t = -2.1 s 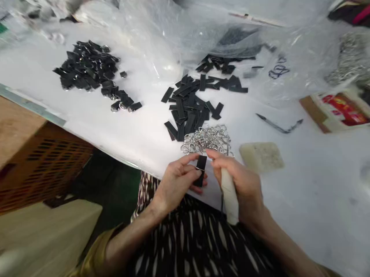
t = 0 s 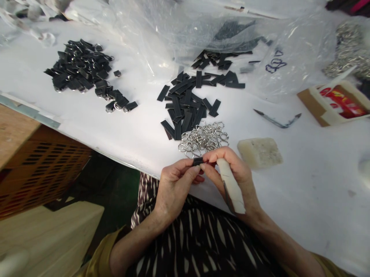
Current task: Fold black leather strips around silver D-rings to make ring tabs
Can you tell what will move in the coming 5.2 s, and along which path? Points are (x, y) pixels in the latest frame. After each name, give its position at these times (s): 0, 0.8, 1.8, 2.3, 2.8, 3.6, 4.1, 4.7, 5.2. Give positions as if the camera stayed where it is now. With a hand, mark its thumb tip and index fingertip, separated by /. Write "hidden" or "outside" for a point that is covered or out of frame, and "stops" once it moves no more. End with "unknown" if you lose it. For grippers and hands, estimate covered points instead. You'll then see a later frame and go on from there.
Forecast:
awl with white wrapped handle: (230, 183) (230, 182) (227, 184) (314, 185) (356, 186) (345, 177) (315, 168) (326, 170) (314, 168)
left hand: (201, 165)/(206, 164) (200, 165)/(205, 165) (199, 166)/(202, 168) (198, 164)/(199, 169) (203, 162)/(201, 167) (209, 167)/(201, 164) (207, 165)/(200, 163) (206, 162)/(203, 166) (202, 162)/(204, 166)
right hand: (206, 166)/(208, 166) (203, 167)/(208, 167) (203, 167)/(208, 170) (266, 163)/(261, 159) (306, 166)/(299, 160) (294, 157)/(295, 171) (277, 156)/(280, 167) (276, 157)/(282, 168) unknown

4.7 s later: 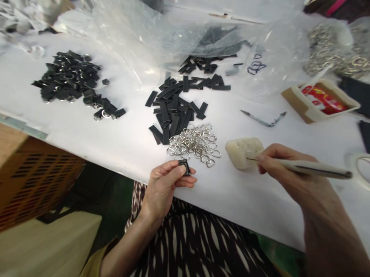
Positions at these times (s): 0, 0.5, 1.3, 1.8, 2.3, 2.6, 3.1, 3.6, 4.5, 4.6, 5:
awl with white wrapped handle: (302, 167) (288, 166) (257, 164) (229, 161) (224, 161) (224, 160) (246, 150) (224, 179) (205, 180) stops
black leather strip with D-ring: (184, 167) (182, 167) (180, 168) (178, 169) (178, 170) (178, 170) (177, 171) (174, 170) (175, 172) stops
pale wax block: (245, 152) (222, 160) stops
left hand: (188, 166)/(187, 169) (185, 166)/(188, 170) (182, 168)/(185, 170) (181, 171)/(184, 172) (180, 170)/(183, 172) (181, 170)/(183, 173) (181, 169)/(183, 175) (177, 167)/(180, 173) (178, 171)/(176, 171) stops

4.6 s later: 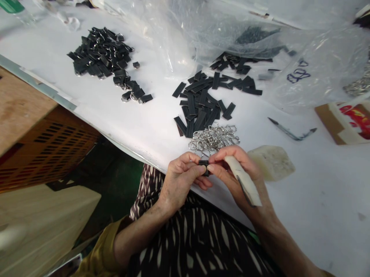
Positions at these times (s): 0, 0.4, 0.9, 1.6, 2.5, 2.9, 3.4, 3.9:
left hand: (207, 166)/(204, 166) (208, 168)/(205, 167) (207, 164)/(207, 166) (205, 168)/(209, 173) (202, 161)/(205, 161) (206, 163)/(204, 175) (205, 164)/(204, 182) (205, 166)/(203, 183)

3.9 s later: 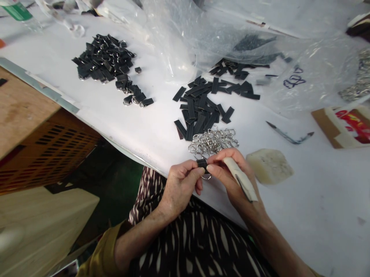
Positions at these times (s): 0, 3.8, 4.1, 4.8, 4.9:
awl with white wrapped handle: (239, 178) hidden (271, 207) (266, 184) (267, 190)

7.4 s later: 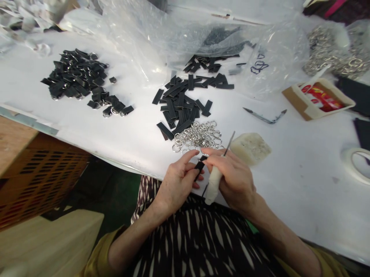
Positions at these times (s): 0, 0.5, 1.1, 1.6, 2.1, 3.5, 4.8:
awl with white wrapped handle: (215, 178) (207, 184) (210, 185) (215, 172) (217, 173) (215, 172) (212, 170)
black leather strip: (199, 167) (191, 157) (191, 157) (194, 155) (195, 158) (194, 158) (191, 158)
silver D-ring: (202, 159) (189, 157) (192, 160) (195, 157) (195, 160) hidden hidden
left hand: (201, 169)/(201, 153) (194, 161)/(195, 152) (193, 156)/(191, 159) (197, 161)/(200, 159) (195, 161)/(200, 160) (197, 161)/(194, 158) (198, 160)/(201, 162)
right hand: (209, 162)/(204, 167) (204, 174)/(197, 181) (200, 169)/(200, 176) (201, 158)/(205, 159) (201, 160)/(207, 159) (200, 161)/(207, 161) (197, 159)/(204, 160)

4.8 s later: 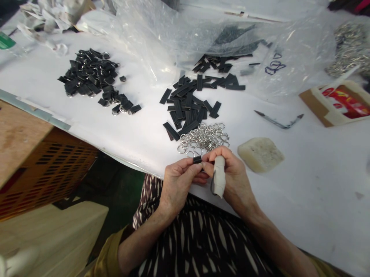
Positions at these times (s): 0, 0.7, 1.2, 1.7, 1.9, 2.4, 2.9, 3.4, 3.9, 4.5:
awl with white wrapped handle: (219, 175) (218, 177) (261, 186) (313, 182) (320, 180) (342, 179) (365, 177) (348, 159) (368, 172) (320, 161)
black leather strip: (197, 161) (196, 162) (194, 164) (196, 166) (197, 166) (201, 164) (202, 165) (206, 165) stops
pale wax block: (261, 155) (261, 155) (261, 155) (261, 155) (261, 155) (261, 155) (261, 155) (261, 155) (261, 155) (258, 146)
left hand: (204, 164)/(207, 165) (202, 164)/(204, 167) (198, 162)/(201, 167) (201, 165)/(202, 168) (202, 165)/(200, 170) (205, 164)/(205, 170) (206, 163)/(204, 169) (212, 164)/(209, 168) (211, 165)/(205, 165) (211, 165)/(204, 165)
right hand: (203, 163)/(211, 163) (203, 164)/(210, 166) (223, 170)/(225, 169) (275, 167)/(269, 164) (285, 169)/(286, 169) unknown

